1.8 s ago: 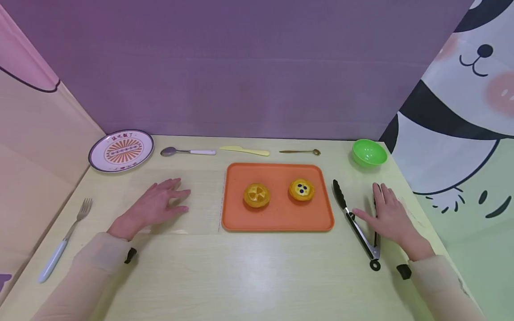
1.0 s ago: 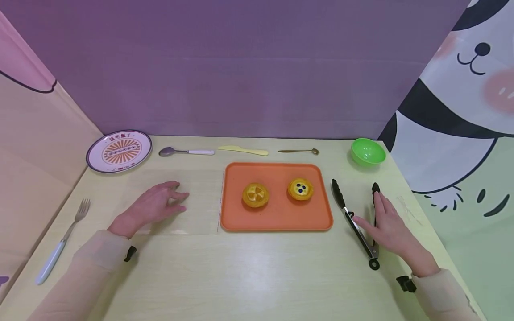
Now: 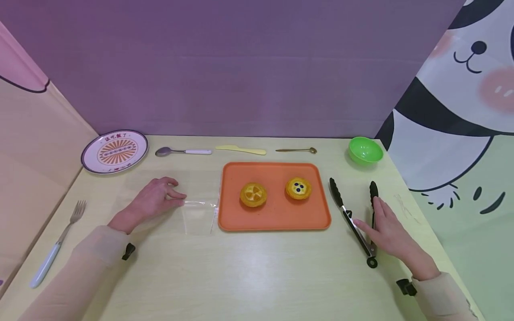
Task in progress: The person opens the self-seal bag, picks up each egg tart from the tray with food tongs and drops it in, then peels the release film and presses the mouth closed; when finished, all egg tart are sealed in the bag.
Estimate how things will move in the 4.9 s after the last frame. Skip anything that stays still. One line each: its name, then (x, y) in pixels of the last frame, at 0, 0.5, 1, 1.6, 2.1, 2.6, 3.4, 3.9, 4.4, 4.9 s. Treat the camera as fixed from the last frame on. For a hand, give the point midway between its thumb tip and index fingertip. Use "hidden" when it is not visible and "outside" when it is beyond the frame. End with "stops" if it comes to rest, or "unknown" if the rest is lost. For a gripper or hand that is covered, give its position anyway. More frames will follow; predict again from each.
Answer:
left hand: (177, 199) (177, 197) (177, 195) (175, 194) (175, 192) (174, 191) (173, 190) stops

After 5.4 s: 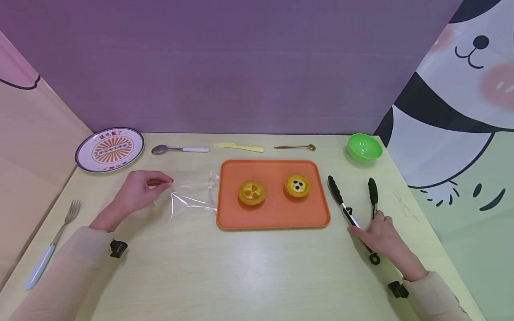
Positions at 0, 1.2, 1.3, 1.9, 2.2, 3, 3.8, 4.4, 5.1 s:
black-tipped metal food tongs: (360, 219) (369, 210) (367, 209) (345, 206) (338, 209) (329, 205) (296, 188) (260, 181) (251, 189)
egg tart with three dark berries: (297, 186) (297, 186) (297, 186) (297, 186) (297, 186) (297, 185) (261, 169) (226, 167) (217, 181)
right hand: (354, 222) (364, 212) (363, 210) (343, 212) (338, 213) (328, 210) (299, 194) (260, 184) (255, 191)

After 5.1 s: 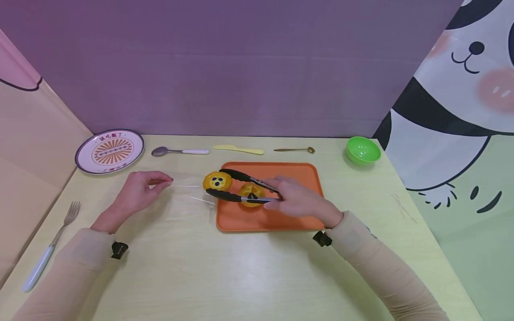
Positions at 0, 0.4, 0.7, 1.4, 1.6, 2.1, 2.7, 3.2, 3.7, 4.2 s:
black-tipped metal food tongs: (251, 191) (248, 194) (245, 193) (236, 191) (237, 191) (231, 191) (231, 189) (228, 189) (227, 189) (216, 190)
egg tart with three dark berries: (217, 183) (215, 190) (212, 190) (202, 188) (204, 189) (198, 187) (199, 186) (195, 187) (193, 189) (184, 189)
right hand: (255, 193) (252, 194) (249, 194) (241, 195) (241, 197) (236, 198) (235, 194) (231, 192) (231, 193) (222, 192)

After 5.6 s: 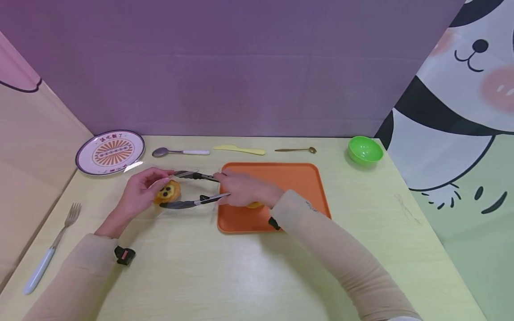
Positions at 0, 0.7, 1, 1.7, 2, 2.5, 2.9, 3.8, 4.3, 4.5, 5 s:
black-tipped metal food tongs: (203, 189) (227, 185) (236, 183) (279, 189) (288, 197) (289, 202) (288, 203) (273, 189) (255, 186) (248, 188) (235, 189)
egg tart with yellow fruit pieces: (254, 203) (254, 203) (254, 203) (254, 203) (254, 203) (254, 203) (254, 196) (242, 181) (223, 182) (216, 185) (204, 186)
right hand: (209, 188) (231, 183) (239, 181) (280, 189) (290, 197) (292, 202) (290, 204) (276, 189) (258, 187) (250, 188) (238, 189)

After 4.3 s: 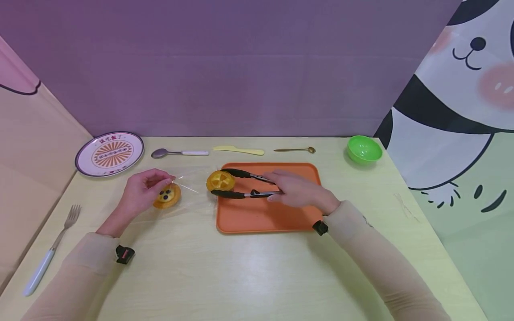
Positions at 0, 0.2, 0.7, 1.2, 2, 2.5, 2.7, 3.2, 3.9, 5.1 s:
black-tipped metal food tongs: (254, 186) (246, 188) (234, 189) (231, 189) (221, 189) (216, 190) (216, 191) (232, 191) (294, 192) (365, 206)
egg tart with yellow fruit pieces: (221, 183) (214, 186) (202, 186) (199, 187) (188, 189) stops
right hand: (256, 187) (248, 188) (236, 189) (232, 188) (223, 191) (219, 190) (219, 191) (233, 188) (297, 196) (359, 209)

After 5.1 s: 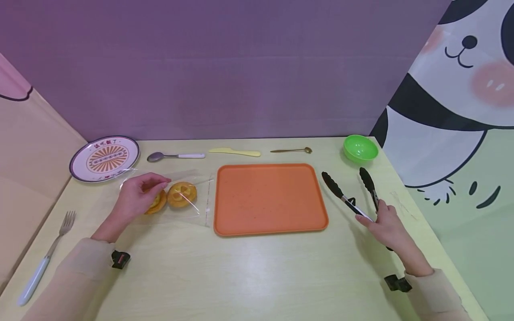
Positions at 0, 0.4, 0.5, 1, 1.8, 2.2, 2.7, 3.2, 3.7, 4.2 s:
black-tipped metal food tongs: (362, 205) (359, 207) (359, 207) (356, 214) stops
right hand: (356, 208) (355, 212) (354, 213) (349, 223) (339, 200) (301, 180) (260, 172) (239, 170) (221, 186) (196, 216)

